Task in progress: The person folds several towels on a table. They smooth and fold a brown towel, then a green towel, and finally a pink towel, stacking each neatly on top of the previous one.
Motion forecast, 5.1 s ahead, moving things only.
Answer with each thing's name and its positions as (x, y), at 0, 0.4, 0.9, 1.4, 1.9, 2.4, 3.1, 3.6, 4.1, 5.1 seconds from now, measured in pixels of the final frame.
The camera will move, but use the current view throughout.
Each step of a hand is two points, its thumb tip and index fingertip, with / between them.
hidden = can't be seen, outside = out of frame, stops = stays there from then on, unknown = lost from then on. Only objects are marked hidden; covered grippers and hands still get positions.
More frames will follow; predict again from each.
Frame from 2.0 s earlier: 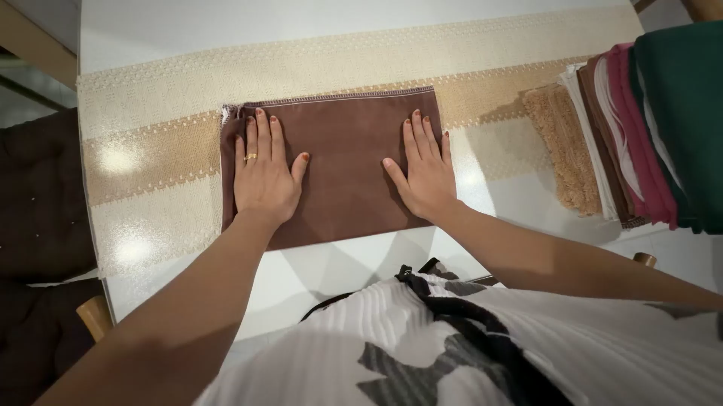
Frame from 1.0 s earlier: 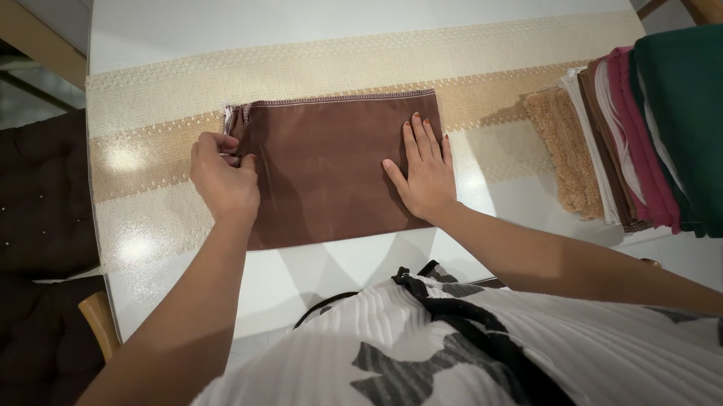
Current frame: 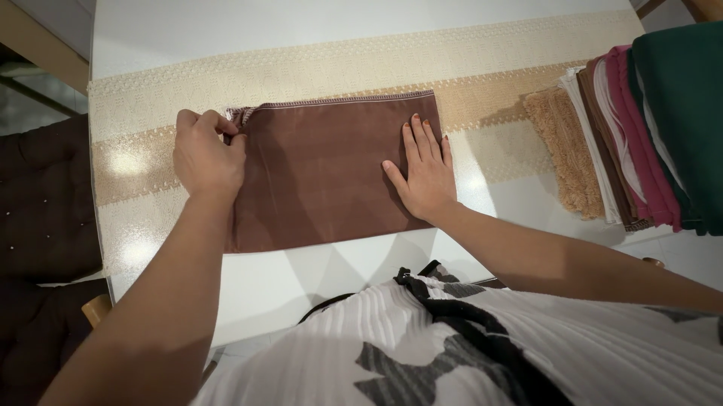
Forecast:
left hand: (241, 140)/(231, 137) (221, 132)/(218, 128) (227, 133)/(232, 124) (255, 172)/(259, 145) (261, 177)/(252, 144) (264, 177)/(253, 143) (266, 178)/(253, 142) (266, 178)/(254, 142) (266, 177)/(255, 141) (276, 148)/(244, 110)
right hand: (387, 165)/(409, 126) (387, 165)/(409, 125) (387, 163)/(410, 124) (310, 124)/(294, 112) (236, 115)/(234, 109) (245, 124)/(246, 116) (240, 111)/(245, 106) (232, 112)/(230, 94) (221, 111)/(223, 106) (378, 137)/(396, 100)

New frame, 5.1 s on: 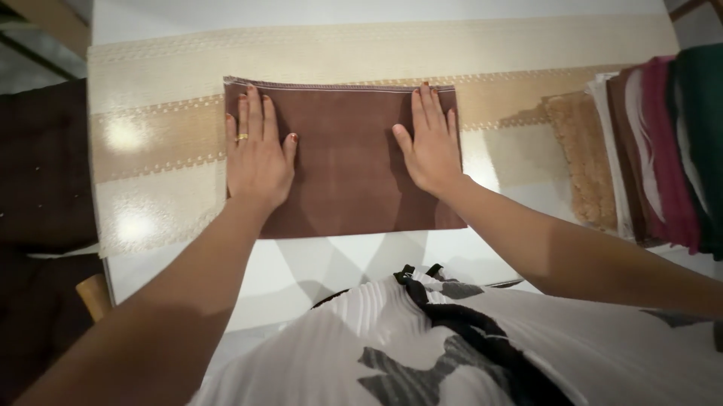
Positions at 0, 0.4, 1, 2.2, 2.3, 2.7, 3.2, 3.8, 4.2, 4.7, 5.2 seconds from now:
brown towel with white stitched edge: (345, 158) (345, 158) (345, 158) (345, 155) (347, 150) (345, 148) (347, 131) (342, 152) stops
left hand: (294, 133)/(264, 93) (292, 133)/(248, 89) (329, 181)/(300, 138) (282, 242)/(267, 204) (271, 232)/(269, 203) (251, 202)/(247, 174) (253, 142)/(241, 136) (233, 110)/(224, 117) (290, 161)/(256, 121) (236, 180)/(229, 194) (240, 186)/(226, 187)
right hand: (397, 128)/(418, 91) (395, 133)/(424, 93) (391, 181)/(410, 139) (463, 187)/(462, 184) (465, 163)/(463, 165) (443, 206)/(439, 188) (454, 166)/(452, 156) (458, 98)/(478, 92) (406, 166)/(425, 129) stops

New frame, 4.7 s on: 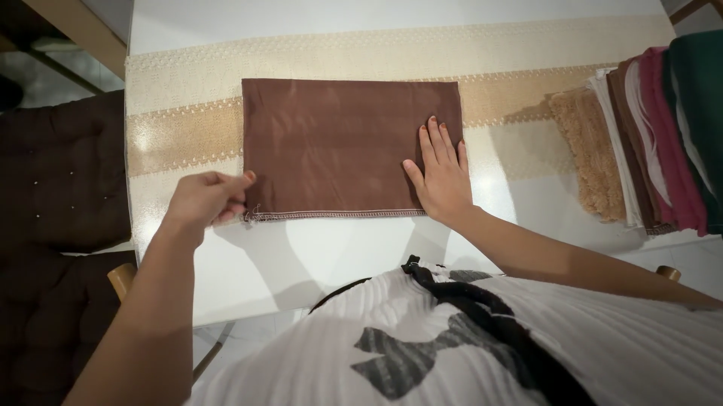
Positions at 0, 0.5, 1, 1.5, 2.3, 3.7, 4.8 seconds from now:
left hand: (248, 179)/(242, 193) (252, 184)/(239, 186) (299, 143)/(283, 111) (314, 157)/(292, 122) (372, 120)/(352, 82) (321, 112)/(284, 75) (307, 161)/(269, 122)
right hand: (406, 163)/(424, 127) (405, 162)/(423, 128) (404, 164)/(422, 128) (406, 160)/(425, 125) (370, 133)/(375, 94) (389, 119)/(424, 77) (416, 170)/(443, 127)

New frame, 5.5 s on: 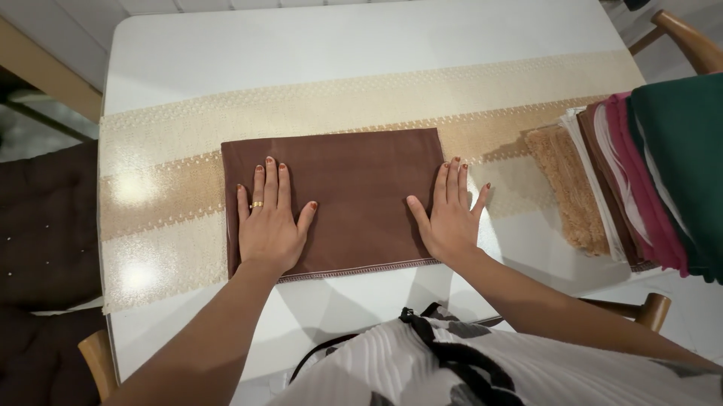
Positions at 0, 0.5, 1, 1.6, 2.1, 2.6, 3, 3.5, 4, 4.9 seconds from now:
left hand: (311, 203)/(282, 165) (434, 251)/(449, 225) (445, 270)/(456, 258) (445, 285)/(462, 258) (392, 210)/(394, 181) (303, 175)/(266, 145) (230, 160)/(218, 164) (230, 143)/(229, 155) (226, 143)/(221, 163) (233, 142)/(223, 157)
right hand: (411, 198)/(447, 166) (433, 140)/(443, 141) (435, 140)/(445, 141) (438, 134)/(460, 112) (415, 162)/(440, 121) (399, 189)/(421, 153) stops

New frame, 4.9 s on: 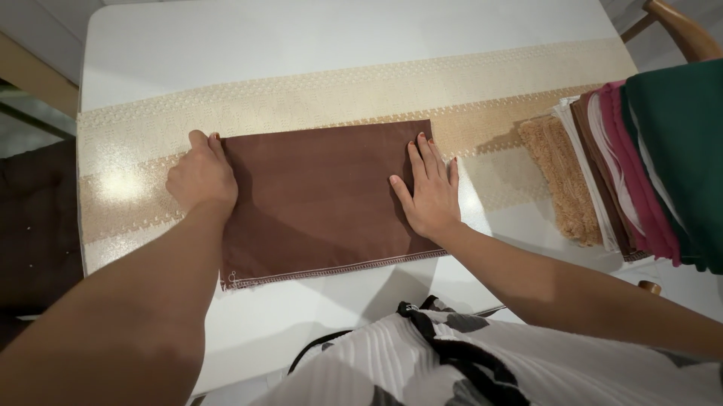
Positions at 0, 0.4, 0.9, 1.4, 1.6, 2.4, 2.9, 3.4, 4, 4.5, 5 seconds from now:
left hand: (215, 139)/(206, 155) (217, 145)/(208, 168) (225, 219)/(211, 228) (241, 256)/(218, 268) (241, 276)/(225, 279) (288, 210)/(253, 173) (279, 215)/(242, 181) (273, 157)/(234, 126) (343, 170)/(335, 135) (245, 143)/(242, 137) (224, 178)/(187, 172)
right hand: (392, 180)/(413, 144) (392, 180)/(412, 145) (391, 181)/(411, 146) (391, 181)/(411, 146) (390, 181)/(411, 146) (381, 206)/(395, 164) (381, 207)/(393, 169) (378, 161)/(405, 122) (346, 176)/(346, 135) (399, 135)/(400, 126) (336, 189)/(349, 145)

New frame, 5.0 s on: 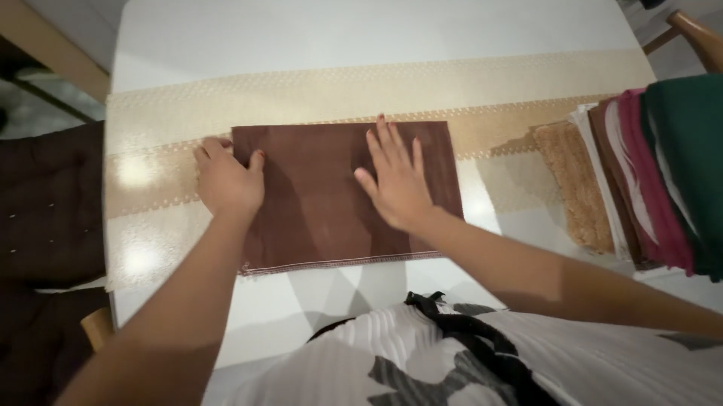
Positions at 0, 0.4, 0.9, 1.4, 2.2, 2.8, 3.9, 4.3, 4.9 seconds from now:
brown towel with white stitched edge: (347, 194) (357, 194) (370, 195) (404, 190) (373, 201) (395, 197) (383, 204) (384, 203) (404, 207)
left hand: (258, 155)/(225, 147) (271, 181)/(243, 182) (308, 182)/(291, 156) (435, 180)/(405, 135) (297, 196)/(291, 186) (347, 153)/(336, 157) (334, 161)/(322, 163) (336, 162)/(322, 163) (335, 200)/(319, 209)
right hand: (361, 172)/(376, 132) (348, 196)/(362, 152) (339, 206)/(348, 162) (464, 127)/(421, 148) (370, 181)/(376, 163) (444, 194)/(448, 192) (447, 199)/(449, 196) (451, 188)/(457, 188) (349, 183)/(355, 144)

